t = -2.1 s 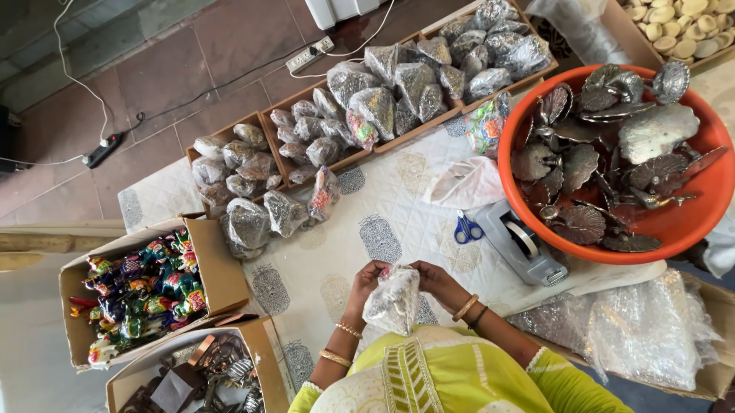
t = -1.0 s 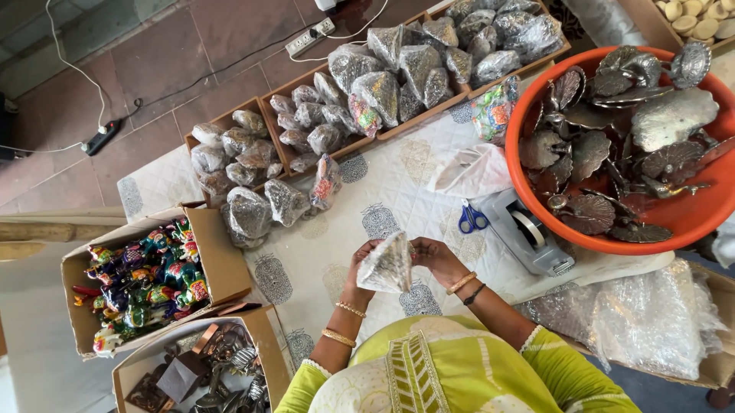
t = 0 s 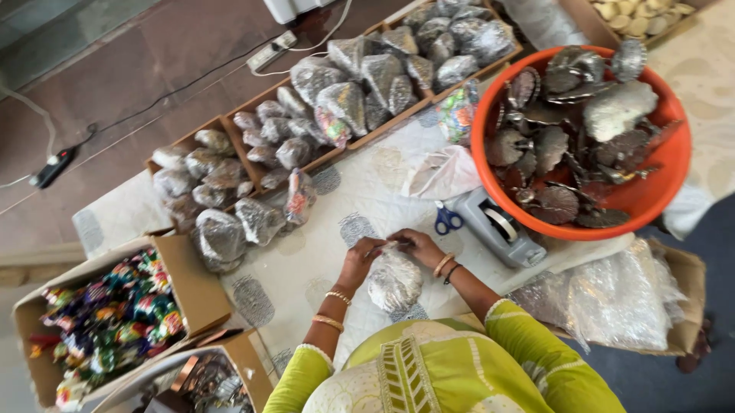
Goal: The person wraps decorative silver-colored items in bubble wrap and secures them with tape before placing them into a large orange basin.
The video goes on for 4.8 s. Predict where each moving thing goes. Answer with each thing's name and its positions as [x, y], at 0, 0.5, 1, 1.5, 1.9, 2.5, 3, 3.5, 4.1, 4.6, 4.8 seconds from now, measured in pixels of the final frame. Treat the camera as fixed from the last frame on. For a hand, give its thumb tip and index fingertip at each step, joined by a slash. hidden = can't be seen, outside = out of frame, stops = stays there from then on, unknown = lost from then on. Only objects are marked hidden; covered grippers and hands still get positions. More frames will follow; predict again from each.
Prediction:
left hand: [382, 252]/[384, 242] [387, 249]/[391, 242] [389, 251]/[394, 245] [391, 251]/[395, 248] [391, 249]/[396, 246] [392, 251]/[396, 246] [393, 253]/[391, 239] [393, 251]/[389, 237] [396, 253]/[386, 231] [395, 254]/[387, 226] [397, 255]/[392, 225]
right hand: [396, 248]/[389, 238] [515, 245]/[510, 244] [528, 251]/[531, 249] [525, 252]/[531, 252] [532, 255]/[536, 254] [536, 264]/[535, 263] [509, 268]/[506, 270] [403, 233]/[402, 238] [393, 244]/[397, 247] [401, 252]/[402, 249] [401, 252]/[400, 252]

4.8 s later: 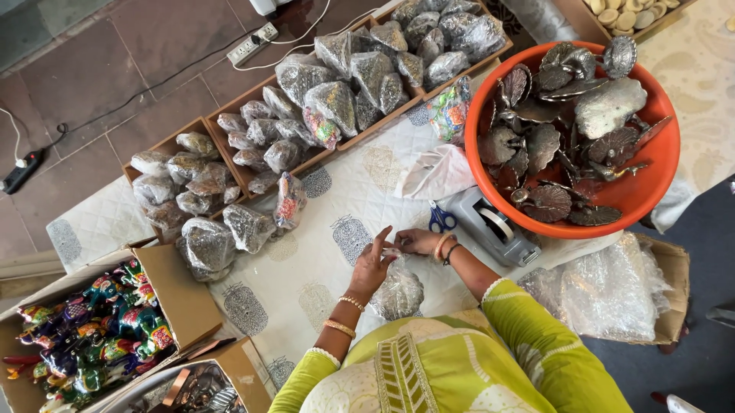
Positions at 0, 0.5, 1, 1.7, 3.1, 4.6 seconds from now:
bubble-wrapped silver ornament: [397, 290] [398, 289] [396, 285] [392, 264] [377, 239] [221, 296]
left hand: [396, 258]/[390, 228] [393, 255]/[386, 230] [386, 250]/[386, 247] [373, 235]/[381, 234] [376, 244]/[357, 231] [202, 298]/[186, 303]
right hand: [398, 254]/[398, 253] [403, 258]/[400, 252] [399, 253]/[396, 246] [390, 238]/[393, 237] [405, 254]/[400, 235] [402, 259]/[398, 245]

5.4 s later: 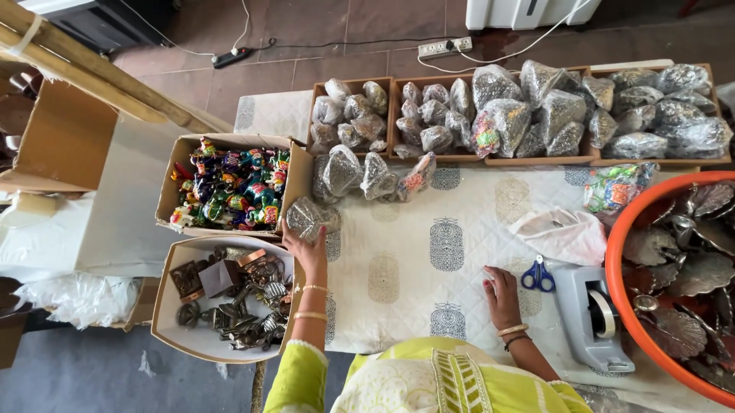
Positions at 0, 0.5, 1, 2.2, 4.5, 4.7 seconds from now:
left hand: [324, 227]/[280, 218] [331, 214]/[291, 203] [332, 215]/[286, 204] [344, 302]/[346, 296] unknown
right hand: [483, 280]/[485, 267] [483, 279]/[484, 265] [482, 277]/[483, 264] [472, 295]/[474, 274] outside outside

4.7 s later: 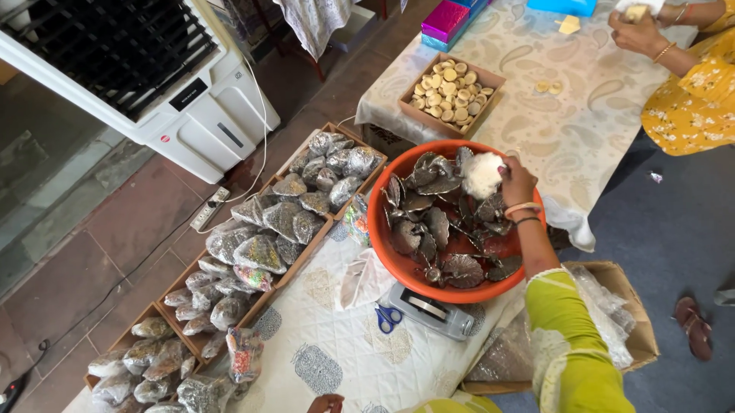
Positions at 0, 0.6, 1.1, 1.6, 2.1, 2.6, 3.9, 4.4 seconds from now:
silver leaf-shaped ornamental dish: [483, 174] [424, 301] [331, 396] outside outside outside outside outside
white wiping cloth: [363, 280] [363, 280] [385, 265] [337, 337] outside [358, 363] outside [372, 391]
left hand: [344, 394]/[346, 390] [391, 393]/[377, 340] outside/[340, 385] outside/[318, 398] outside/[320, 394] outside/[321, 405] outside/[321, 402] outside
right hand: [499, 166]/[504, 159] [447, 283]/[443, 280] [369, 283]/[373, 258] [343, 345]/[342, 323] outside [355, 359]/[349, 348] outside [350, 404]/[346, 388]

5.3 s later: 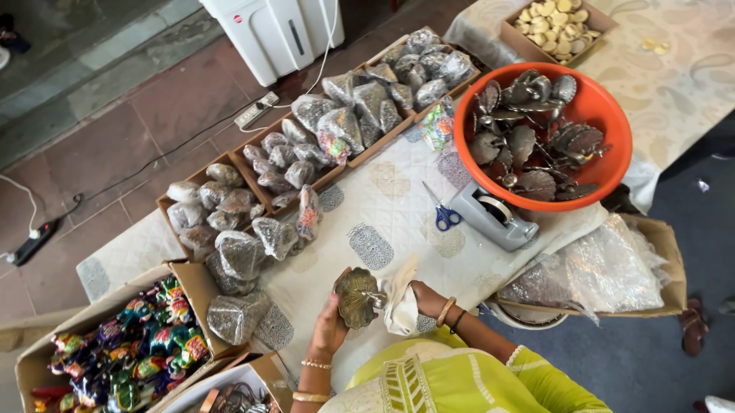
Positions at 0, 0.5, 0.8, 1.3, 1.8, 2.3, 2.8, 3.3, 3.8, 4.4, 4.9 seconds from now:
silver leaf-shaped ornamental dish: [359, 298] [375, 303] [349, 277] [324, 261] stops
white wiping cloth: [400, 299] [436, 271] [433, 234] [398, 175] [427, 179] stops
clear bubble wrap sheet: hidden hidden hidden hidden hidden hidden hidden hidden [628, 266] [592, 275] [621, 258]
left hand: [341, 292]/[350, 270] [365, 298]/[367, 275] [344, 278]/[335, 256] [321, 268]/[308, 251] [329, 307]/[322, 302] [351, 297]/[352, 294] [355, 296]/[356, 293] [391, 289]/[393, 288] [529, 293]/[544, 278] [507, 296]/[521, 277] [506, 296]/[513, 277]
right hand: [394, 304]/[393, 296] [441, 271]/[438, 263] [433, 235]/[430, 222] [408, 185]/[408, 181] [583, 254]/[582, 254] [527, 282]/[542, 268] [544, 273]/[551, 274] [528, 267]/[535, 269] [510, 282]/[515, 265] [560, 304]/[564, 304] [608, 275]/[610, 274]

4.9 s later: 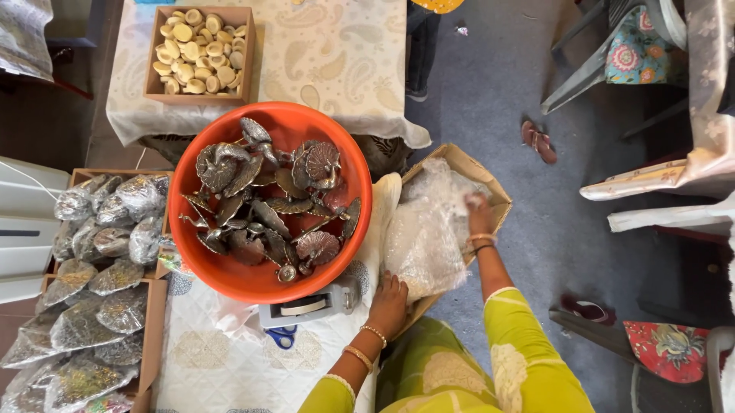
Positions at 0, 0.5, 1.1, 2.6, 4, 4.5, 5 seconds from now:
clear bubble wrap sheet: [457, 197] [484, 194] [441, 226] [438, 302] [396, 300] [377, 325] [380, 313]
left hand: [409, 306]/[402, 281] [411, 300]/[398, 283] [405, 267]/[395, 250] [407, 317]/[392, 312] [349, 335]/[346, 329] [329, 348]/[328, 343] [312, 356]/[308, 348]
right hand: [466, 200]/[468, 196] [523, 191]/[506, 184] [443, 238]/[441, 234] [464, 282]/[448, 258] [446, 218]/[444, 215] [416, 248]/[419, 237] [402, 252]/[402, 252]

